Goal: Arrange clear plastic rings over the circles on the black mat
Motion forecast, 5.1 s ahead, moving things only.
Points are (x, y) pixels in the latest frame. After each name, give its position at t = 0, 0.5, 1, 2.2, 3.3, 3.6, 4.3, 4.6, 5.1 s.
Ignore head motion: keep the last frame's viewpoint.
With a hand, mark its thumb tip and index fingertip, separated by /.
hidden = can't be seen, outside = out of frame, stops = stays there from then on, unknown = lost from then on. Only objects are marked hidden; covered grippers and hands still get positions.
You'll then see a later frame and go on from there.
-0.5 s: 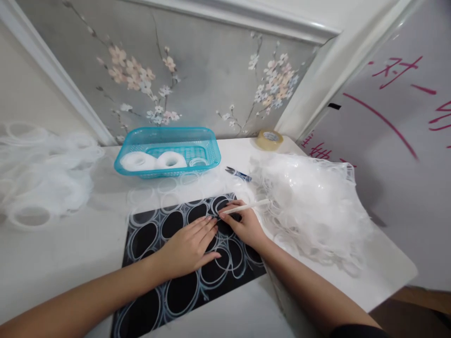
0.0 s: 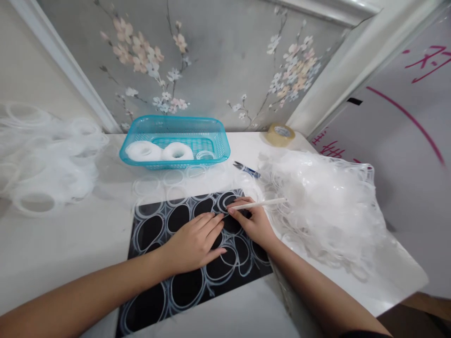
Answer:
white pen-shaped craft knife: (255, 205) (249, 223) (277, 184) (269, 212) (269, 204) (267, 201) (311, 190) (283, 198) (288, 202)
clear plastic sheet of rings: (185, 231) (185, 231) (183, 241) (191, 242) (192, 240) (191, 241) (191, 241) (192, 243) (197, 239)
left hand: (226, 251)/(224, 225) (227, 252)/(226, 221) (220, 239)/(226, 224) (230, 205)/(230, 211) (232, 201)/(231, 204) (233, 204)/(231, 207) (231, 205)/(230, 209) (231, 209)/(231, 210) (228, 214)/(225, 219)
right hand: (230, 210)/(226, 209) (228, 217)/(220, 215) (251, 183)/(245, 187) (237, 208)/(229, 207) (237, 202)/(231, 201) (237, 203)/(229, 206) (271, 185)/(265, 189) (249, 201)/(246, 200) (251, 200)/(247, 198)

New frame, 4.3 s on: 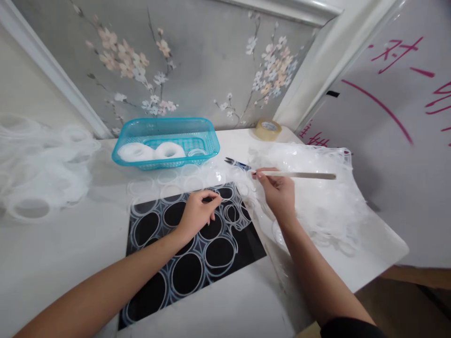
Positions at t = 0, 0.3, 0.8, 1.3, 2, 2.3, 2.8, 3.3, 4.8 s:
white pen-shaped craft knife: (293, 175) (268, 184) (272, 187) (250, 189) (255, 184) (308, 166) (282, 205) (289, 208) (299, 225)
clear plastic sheet of rings: (185, 231) (185, 231) (189, 227) (189, 227) (189, 229) (185, 231) (198, 223) stops
small bunch of clear plastic rings: hidden hidden hidden (214, 202) (218, 208) (204, 214) (252, 238) (261, 234) (248, 225)
left hand: (223, 197)/(222, 201) (223, 200)/(223, 202) (220, 205)/(217, 209) (208, 209)/(205, 211) (211, 214)/(205, 216) (202, 197)/(195, 205) (249, 224)/(249, 229) (248, 242)/(249, 230) (230, 252)/(264, 249)
right hand: (257, 174)/(252, 179) (238, 190)/(235, 190) (239, 189)/(236, 188) (225, 200)/(222, 201) (245, 193)/(242, 191) (309, 167)/(309, 164) (303, 237)/(299, 240) (307, 240)/(302, 245) (308, 222)/(301, 224)

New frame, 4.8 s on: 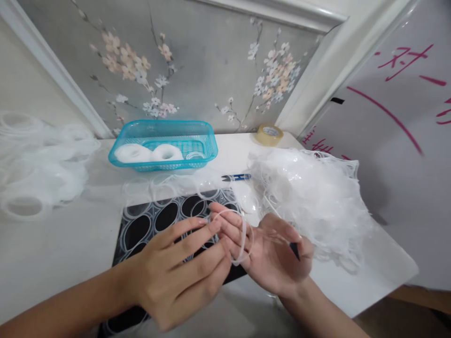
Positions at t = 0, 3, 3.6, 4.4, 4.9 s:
white pen-shaped craft knife: (290, 242) (314, 243) (271, 205) (267, 224) (265, 226)
clear plastic sheet of rings: (178, 222) (178, 222) (180, 234) (184, 236) (183, 237)
small bunch of clear plastic rings: (235, 238) (256, 247) hidden hidden hidden
left hand: (214, 267)/(251, 268) (225, 259)/(234, 254) (228, 245)/(237, 246) (242, 279)/(239, 250) (242, 279)/(239, 250)
right hand: (300, 241)/(292, 241) (319, 235)/(312, 237) (247, 218)/(243, 218) (242, 235)/(240, 235) (241, 236)/(239, 236)

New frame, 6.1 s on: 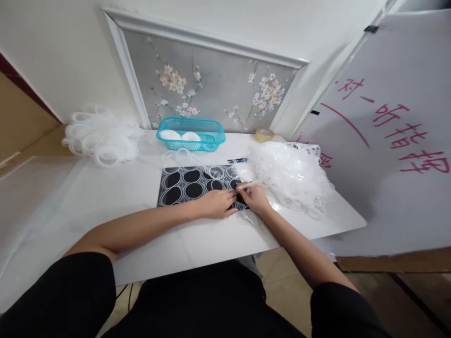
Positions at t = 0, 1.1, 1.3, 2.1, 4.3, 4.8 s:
white pen-shaped craft knife: (249, 185) (306, 152) (271, 169) (262, 178) (268, 183) (266, 183)
small bunch of clear plastic rings: hidden hidden (266, 178) (256, 192) (252, 194) (251, 194)
left hand: (237, 210)/(236, 198) (231, 194)/(233, 187) (207, 193)/(200, 197) (190, 219)/(189, 213) unknown
right hand: (239, 189)/(235, 190) (280, 151)/(281, 152) (269, 168)/(270, 169) (261, 176)/(262, 177) (259, 183)/(258, 183) (259, 183)/(259, 182)

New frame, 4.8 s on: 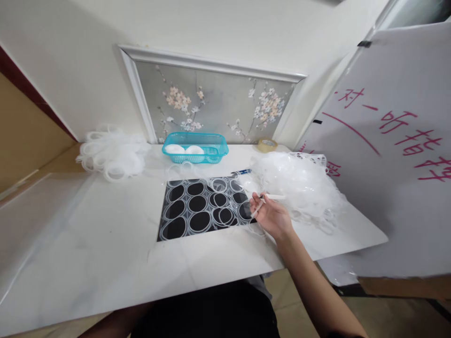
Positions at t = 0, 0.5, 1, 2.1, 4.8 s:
white pen-shaped craft knife: (272, 196) (243, 191) (231, 187) (245, 181) (265, 237)
small bunch of clear plastic rings: (256, 207) (220, 209) (216, 201) (187, 183) hidden
right hand: (265, 197)/(264, 195) (243, 197)/(240, 198) (220, 196)/(216, 193) (238, 182)/(234, 181) (254, 227)/(249, 227)

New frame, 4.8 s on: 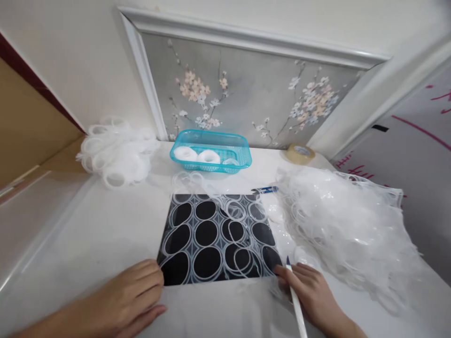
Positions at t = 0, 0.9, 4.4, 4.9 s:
white pen-shaped craft knife: (296, 302) (336, 141) (267, 185) (276, 178)
clear plastic sheet of rings: (218, 233) (230, 175) hidden hidden
clear plastic sheet of thick rings: hidden hidden (219, 229) (218, 210)
left hand: (163, 301)/(169, 298) (147, 156)/(152, 159) (179, 194)/(175, 189) (167, 168)/(162, 166)
right hand: (280, 278)/(272, 274) (325, 139)/(329, 156) (272, 185)/(274, 177) (274, 175)/(279, 169)

